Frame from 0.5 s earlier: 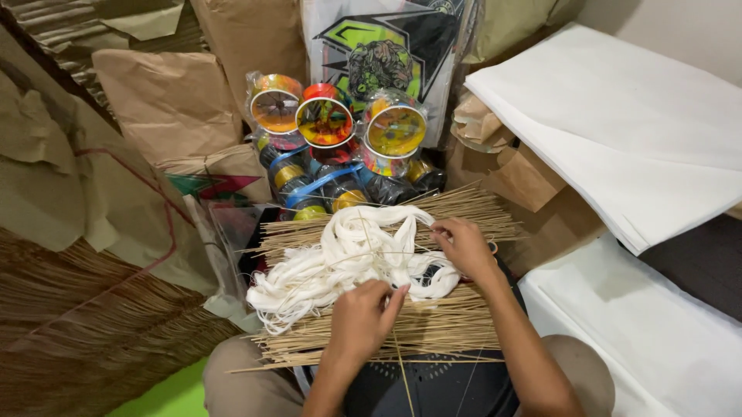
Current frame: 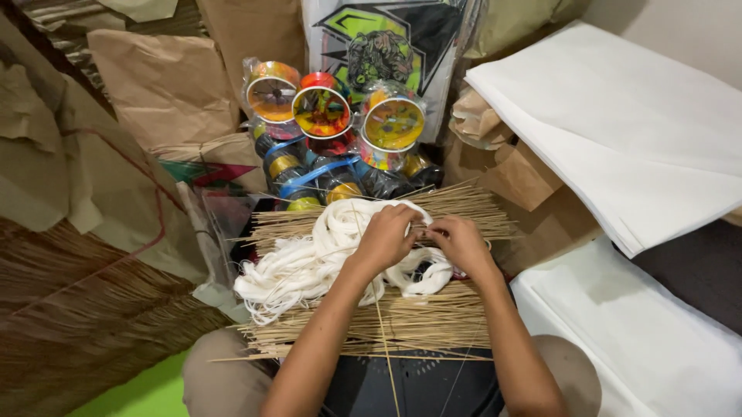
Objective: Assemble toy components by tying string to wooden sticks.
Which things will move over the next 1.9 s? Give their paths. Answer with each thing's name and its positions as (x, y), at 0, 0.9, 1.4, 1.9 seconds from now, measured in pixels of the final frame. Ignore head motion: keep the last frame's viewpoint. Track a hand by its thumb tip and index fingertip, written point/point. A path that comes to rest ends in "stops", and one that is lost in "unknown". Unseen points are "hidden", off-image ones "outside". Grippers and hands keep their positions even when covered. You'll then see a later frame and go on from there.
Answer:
white string skein: (339, 257) (351, 252) stops
left hand: (415, 235)/(420, 220) (396, 183)/(399, 180) (410, 200)/(411, 195) (409, 226)/(414, 212)
right hand: (428, 235)/(426, 231) (472, 214)/(470, 208) (472, 219)/(470, 209) (440, 252)/(431, 244)

